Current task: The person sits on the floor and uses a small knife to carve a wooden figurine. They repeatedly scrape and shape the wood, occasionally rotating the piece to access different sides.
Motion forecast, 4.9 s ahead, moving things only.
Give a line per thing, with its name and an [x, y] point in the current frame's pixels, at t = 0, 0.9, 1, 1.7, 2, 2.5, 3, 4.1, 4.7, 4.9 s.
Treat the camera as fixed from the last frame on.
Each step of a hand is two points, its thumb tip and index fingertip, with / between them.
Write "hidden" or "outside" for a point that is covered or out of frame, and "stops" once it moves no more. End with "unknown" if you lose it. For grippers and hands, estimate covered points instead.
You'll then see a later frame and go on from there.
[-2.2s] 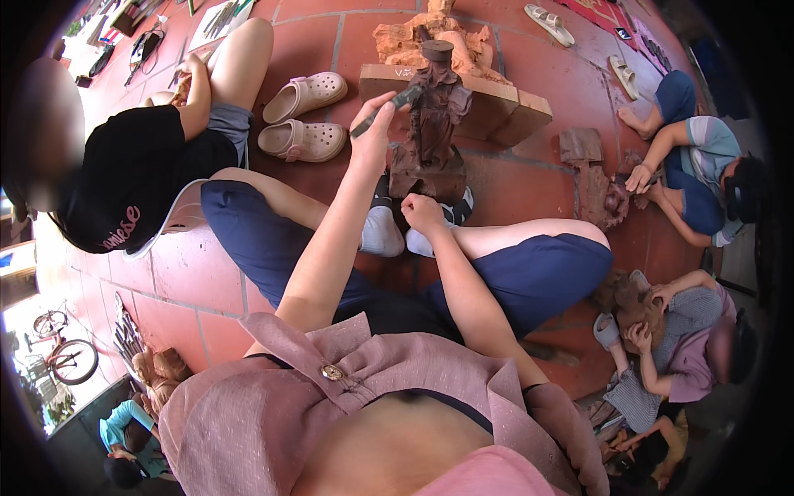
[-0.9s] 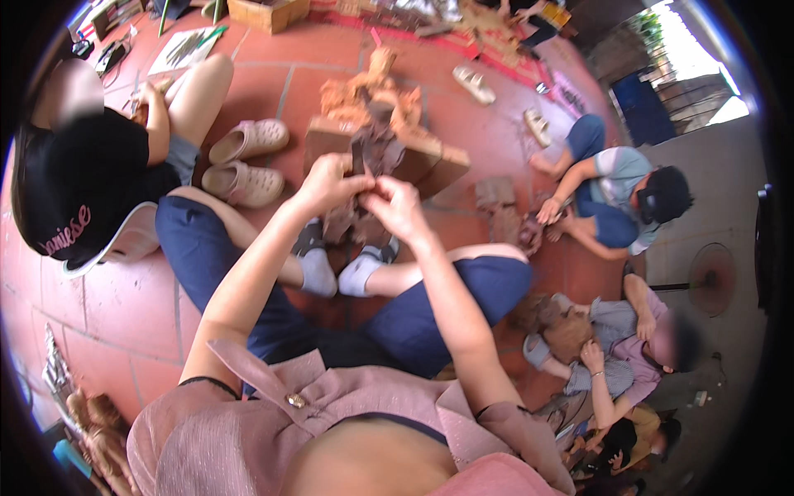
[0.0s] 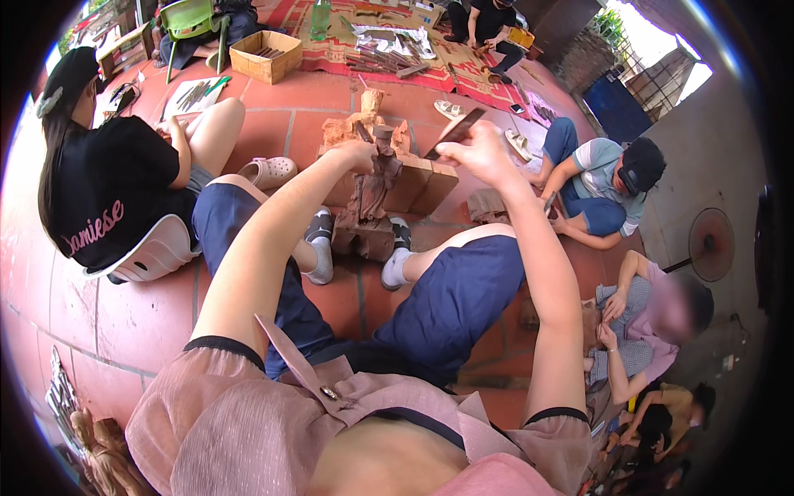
flat metal carving knife: [454, 133] [411, 101] [408, 105] [389, 122] [392, 124] [393, 121] [374, 117] [378, 123] [379, 123] [382, 110]
left hand: [367, 171]/[373, 156] [408, 96]/[408, 92] [405, 99]/[406, 94] [388, 118]/[388, 111] [391, 116]/[393, 110] [391, 113]/[393, 107] [376, 115]/[378, 114] [384, 113]/[381, 119] [388, 117]/[386, 120] [380, 108]/[382, 110]
right hand: [440, 147]/[442, 145] [398, 115]/[398, 109] [396, 118]/[396, 111] [382, 142]/[388, 136] [381, 144]/[385, 134] [383, 136]/[389, 130] [372, 137]/[381, 131] [377, 136]/[376, 128] [376, 137]/[380, 127] [372, 130]/[382, 131]

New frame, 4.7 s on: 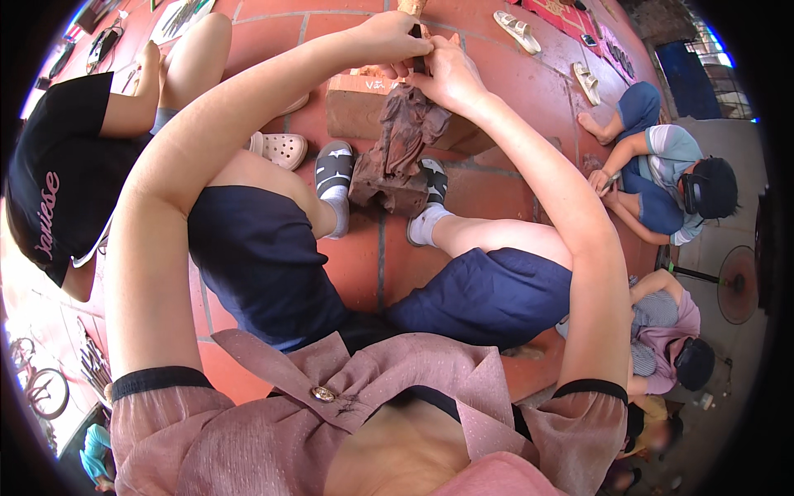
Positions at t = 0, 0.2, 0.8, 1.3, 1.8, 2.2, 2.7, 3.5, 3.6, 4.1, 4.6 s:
flat metal carving knife: [417, 48] [423, 31] [424, 35] [467, 43] [443, 53] [437, 52] [433, 50] [444, 50] [452, 59] [448, 59] [438, 58]
left hand: [432, 44]/[428, 46] [419, 28]/[422, 29] [415, 28]/[420, 9] [457, 43]/[459, 34] [437, 43]/[447, 32] [428, 43]/[436, 36] [422, 44]/[432, 39] [450, 45]/[447, 38] [457, 51]/[455, 45] [460, 49]/[458, 39] [460, 42]/[443, 35]
right hand: [411, 69]/[419, 54] [406, 60]/[421, 60] [433, 32]/[432, 24] [428, 61]/[432, 60] [427, 74]/[435, 52] [426, 78]/[430, 54] [425, 78]/[437, 56] [423, 77]/[428, 62] [428, 82]/[432, 63] [431, 74]/[442, 45] [428, 83]/[432, 66]

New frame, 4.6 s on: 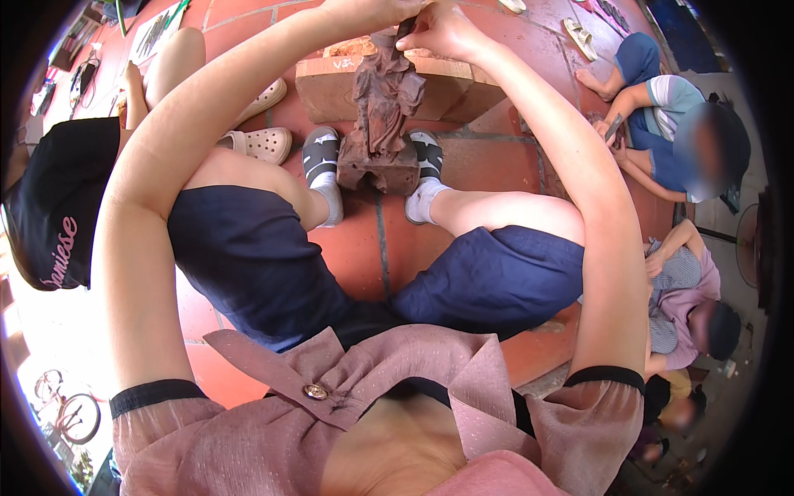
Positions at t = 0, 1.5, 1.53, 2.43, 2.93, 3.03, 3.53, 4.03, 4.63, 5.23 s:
flat metal carving knife: [407, 25] [403, 25] [402, 25] [425, 18] [430, 23] [428, 22] [454, 8] [486, 19] [449, 24] [452, 23]
dark brown wooden figurine: [382, 117] [382, 117] [382, 117] [382, 117] [382, 117] [382, 117] [385, 114] [389, 110] [390, 105] [392, 103]
left hand: [424, 3]/outside [406, 4]/outside [408, 4]/outside [430, 6]/[426, 1] [448, 29]/[440, 18] [439, 30]/[433, 17] [387, 48]/[393, 20] [374, 45]/[388, 22] [365, 40]/[387, 26] [366, 38]/[392, 25]
right hand: [403, 53]/[405, 35] [401, 48]/[396, 28] [402, 47]/[398, 27] [409, 48]/[413, 40] [409, 55]/[413, 47] [410, 53]/[419, 45] [443, 13]/[451, 16] [451, 10]/[456, 9] [422, 39]/[426, 32] [429, 39]/[432, 31]

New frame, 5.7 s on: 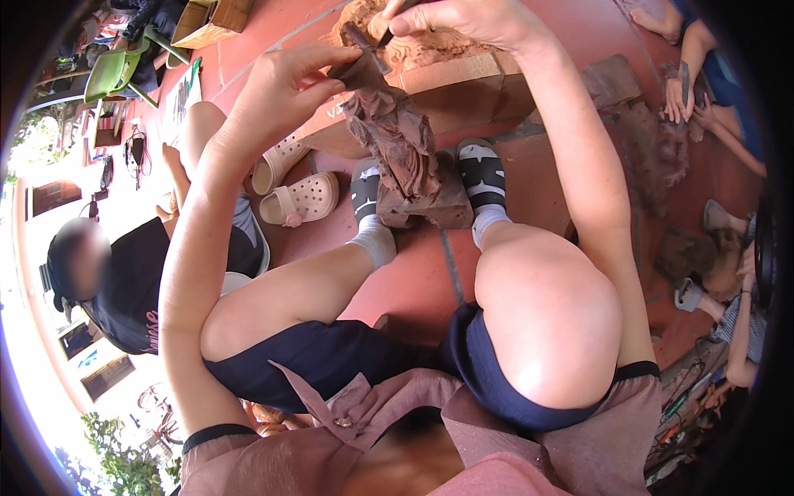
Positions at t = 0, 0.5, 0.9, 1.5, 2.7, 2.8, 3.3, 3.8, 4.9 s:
flat metal carving knife: [399, 17] [416, 13] [411, 35] [436, 34] [482, 54] [474, 60] [465, 71] [490, 64] [412, 27]
right hand: [394, 45]/[388, 35] [395, 46]/[397, 39] [392, 71]/[399, 61] [394, 68]/[394, 66] [437, 64]/[429, 67] [426, 72]/[422, 72] [412, 82]/[408, 77] [445, 72]/[439, 72] [404, 93]/[400, 87]

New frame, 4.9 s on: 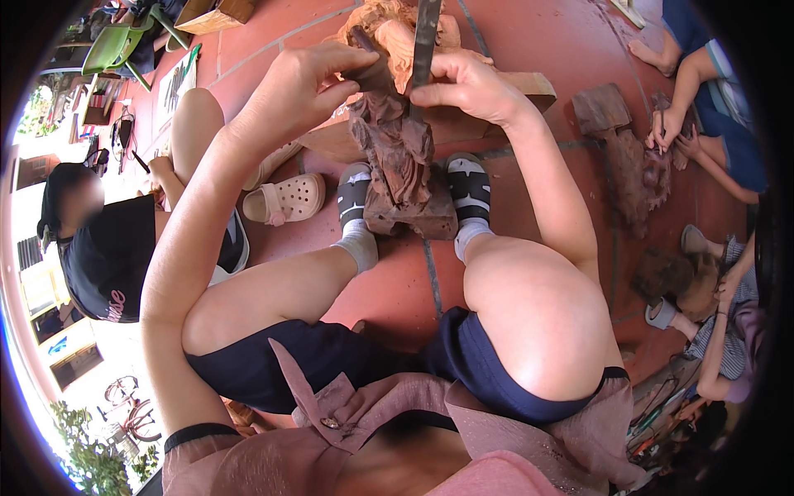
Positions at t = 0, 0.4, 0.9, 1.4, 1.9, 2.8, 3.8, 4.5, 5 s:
flat metal carving knife: [426, 37] [404, 38] [400, 41] [386, 49] [393, 46] [476, 24] [453, 70] [493, 68] [540, 125]
left hand: [347, 85]/[373, 54] [348, 86]/[372, 54] [348, 85]/[374, 53] [348, 85]/[374, 53] [348, 85]/[373, 53] [349, 86]/[375, 54] [352, 84]/[378, 52] [364, 72]/[391, 55] [372, 64]/[378, 56]
right hand: [408, 100]/[405, 93] [403, 100]/[412, 96] [410, 103]/[410, 95] [407, 108]/[415, 99] [406, 104]/[406, 97] [437, 67]/[438, 65] [396, 104]/[407, 97] [440, 102]/[457, 105] [473, 165]/[504, 152]

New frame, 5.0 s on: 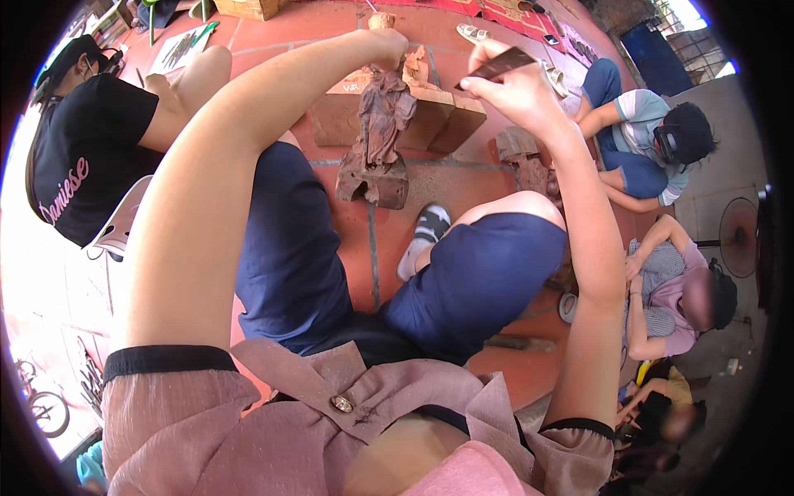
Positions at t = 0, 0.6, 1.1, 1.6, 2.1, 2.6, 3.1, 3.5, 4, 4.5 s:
flat metal carving knife: [495, 67] [451, 74] [456, 51] [434, 67] [430, 65] [425, 71] [427, 62] [424, 82] [427, 80] [420, 89]
right hand: [468, 80]/[480, 78] [426, 92]/[436, 88] [431, 69]/[440, 69] [417, 83]/[427, 83] [415, 85]/[429, 86] [412, 79]/[422, 84] [413, 76]/[427, 83] [405, 93]/[400, 89] stops

